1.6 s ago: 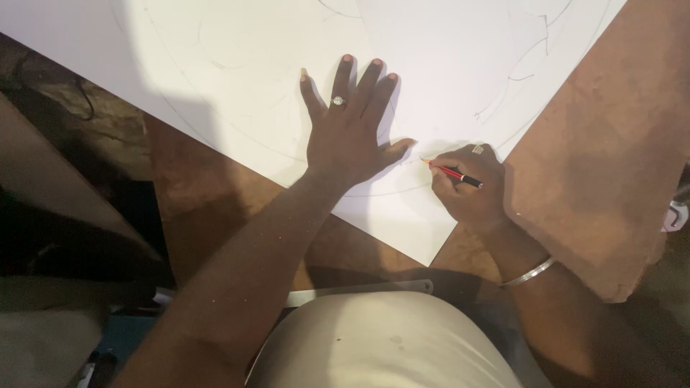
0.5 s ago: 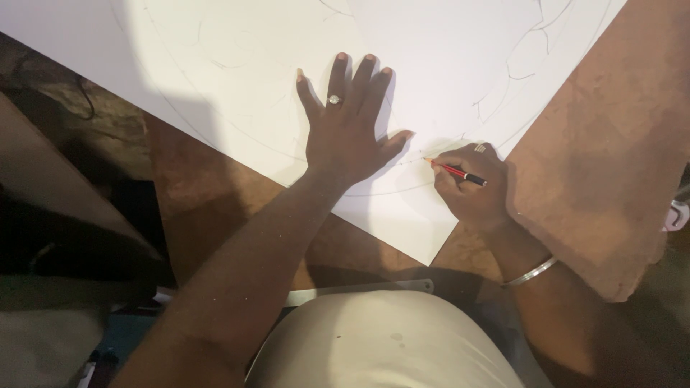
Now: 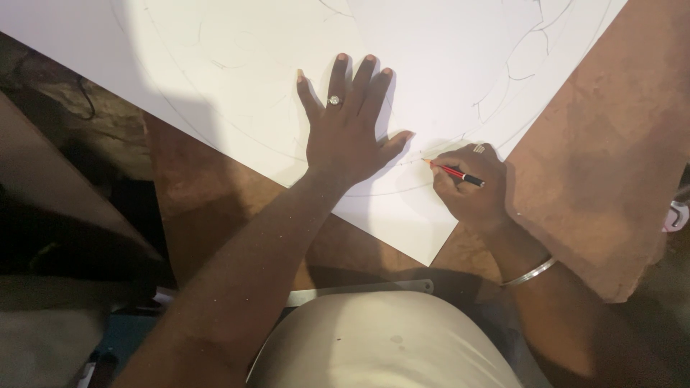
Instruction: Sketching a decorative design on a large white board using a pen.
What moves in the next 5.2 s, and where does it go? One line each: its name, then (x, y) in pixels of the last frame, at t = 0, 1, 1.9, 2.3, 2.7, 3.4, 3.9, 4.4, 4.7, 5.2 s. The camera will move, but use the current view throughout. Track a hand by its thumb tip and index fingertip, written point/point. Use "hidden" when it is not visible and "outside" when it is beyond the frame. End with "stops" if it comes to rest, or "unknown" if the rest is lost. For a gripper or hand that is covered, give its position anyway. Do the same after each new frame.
large white drawing sheet: (345, 70) (345, 70) (345, 70) (340, 80) (362, 93) (430, 108) (423, 94) (431, 80) (454, 66) (461, 52)
red and black pencil: (454, 172) (457, 171) (543, 145) (589, 132) (612, 201) (621, 260) (615, 243) (617, 237) (609, 243) (562, 233)
white scalloped paper template: (429, 59) (428, 58) (299, 78) (303, 82) (329, 114) (405, 145) (404, 141) (404, 121) (410, 91) (366, 41)
left hand: (403, 134)/(383, 70) (403, 135)/(382, 69) (332, 168)/(287, 121) (332, 173)/(287, 124) (348, 200)/(308, 152) (392, 227)/(365, 176) (392, 223)/(365, 173) (389, 206)/(366, 152) (382, 180)/(366, 119) (308, 127)/(307, 51)
right hand: (438, 168)/(437, 163) (438, 167)/(439, 160) (537, 127)/(535, 123) (556, 137)/(559, 117) (577, 195)/(581, 188) (600, 245)/(603, 244) (594, 237)/(600, 232) (584, 247)/(595, 228) (583, 236)/(581, 231) (525, 263)/(533, 248)

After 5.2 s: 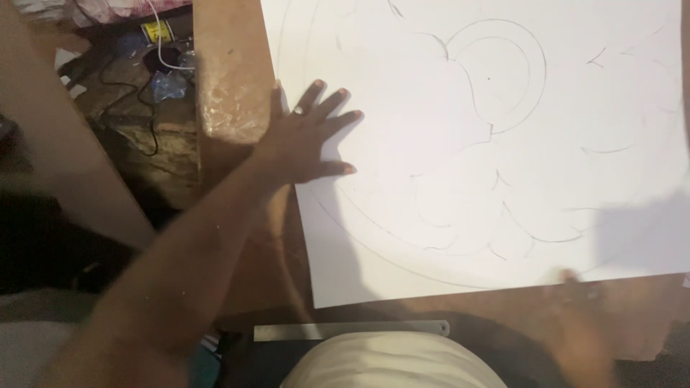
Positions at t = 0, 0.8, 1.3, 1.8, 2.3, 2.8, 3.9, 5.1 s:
large white drawing sheet: (485, 124) (431, 137) (431, 140) (464, 146) (480, 155) (466, 160) (468, 150) (452, 151)
red and black pencil: (590, 293) (541, 304) (580, 320) (617, 334) (567, 358) (541, 354) (510, 341) (512, 317)
white scalloped paper template: (404, 108) (415, 141) (423, 142) (445, 172) (462, 161) (451, 159) (448, 137) (449, 131)
left hand: (349, 174)/(354, 113) (385, 213)/(377, 156) (381, 215)/(378, 159) (381, 229)/(392, 173) (394, 216)/(408, 159) (409, 232)/(403, 176) (397, 212)/(397, 155) (391, 196)/(396, 139)
right hand: (551, 322)/(560, 306) (517, 291)/(522, 280) (628, 269)/(625, 272) (583, 317)/(594, 321) (547, 344)/(553, 345) (526, 337)/(528, 347) (488, 332)/(499, 349) (493, 316)/(495, 308)

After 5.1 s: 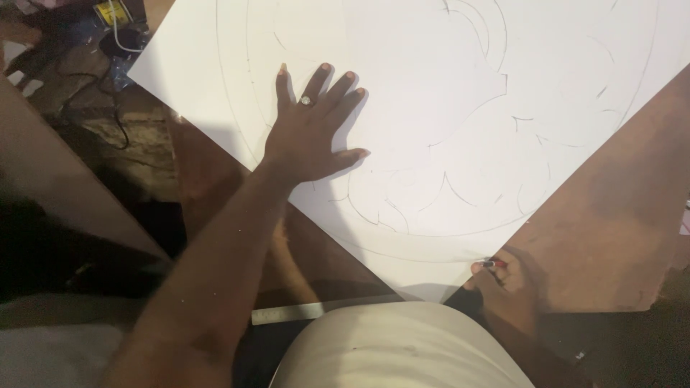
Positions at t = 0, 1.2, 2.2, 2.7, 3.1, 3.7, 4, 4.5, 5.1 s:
red and black pencil: (494, 264) (509, 255) (445, 245) (444, 245) (444, 245) (444, 244) (443, 245) (451, 251) (454, 253)
white scalloped paper template: (415, 75) (461, 137) (464, 131) (465, 131) (465, 131) (465, 131) (465, 131) (464, 135) (472, 138)
left hand: (362, 154)/(360, 91) (411, 212)/(407, 153) (414, 205)/(412, 146) (414, 205)/(412, 146) (415, 205)/(411, 145) (415, 205)/(412, 146) (414, 206)/(412, 146) (415, 209)/(413, 149) (420, 213)/(420, 154)
right hand: (476, 265)/(478, 257) (487, 255)/(494, 243) (432, 241)/(433, 233) (430, 241)/(432, 233) (431, 242)/(432, 234) (431, 240)/(432, 233) (431, 241)/(430, 233) (435, 245)/(435, 238) (440, 247)/(439, 243)

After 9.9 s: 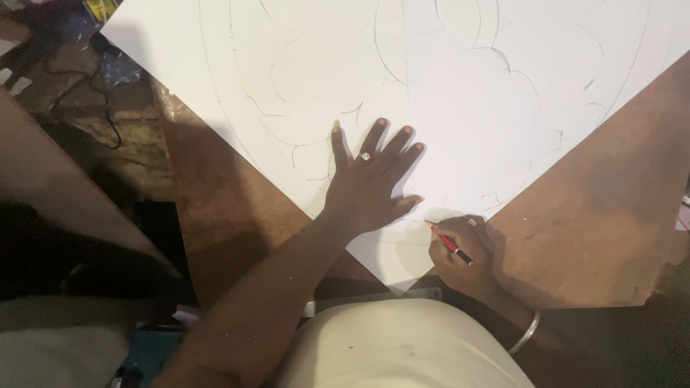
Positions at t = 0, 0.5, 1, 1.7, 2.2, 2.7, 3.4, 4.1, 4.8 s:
red and black pencil: (448, 242) (451, 243) (473, 245) (466, 246) (464, 245) stops
white scalloped paper template: (471, 130) (471, 130) (478, 129) (483, 128) (483, 128) (483, 128) (483, 128) (483, 128) (448, 84)
left hand: (416, 202)/(419, 146) (417, 197)/(418, 144) (422, 199)/(423, 143) (425, 198)/(426, 143) (426, 198)/(428, 143) (427, 198)/(428, 143) (426, 199)/(426, 143) (426, 199)/(427, 144) (406, 157)/(392, 102)
right hand: (437, 237)/(437, 232) (439, 237)/(440, 230) (457, 236)/(460, 229) (453, 238)/(454, 231) (449, 237)/(451, 231) stops

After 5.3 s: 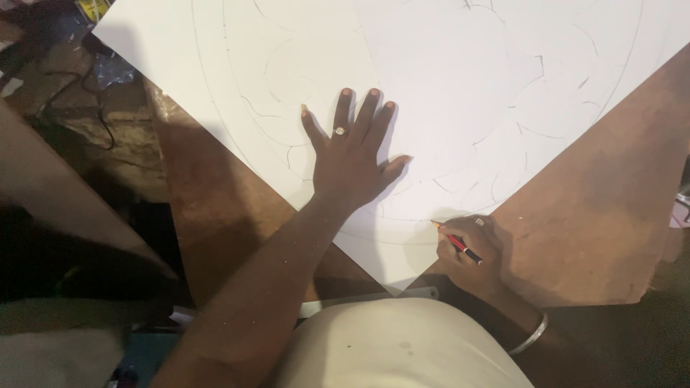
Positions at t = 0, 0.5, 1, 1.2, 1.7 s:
red and black pencil: (457, 242) (462, 242) (500, 215) (485, 223) (521, 229)
white scalloped paper template: (444, 85) (444, 85) (418, 87) (361, 91) (290, 114)
left hand: (402, 160)/(387, 104) (402, 160)/(387, 104) (388, 169)/(370, 115) (353, 177)/(325, 125) (295, 193)/(254, 152)
right hand: (443, 235)/(444, 230) (447, 236)/(447, 230) (480, 217)/(486, 194) (465, 225)/(478, 197) (499, 227)/(521, 206)

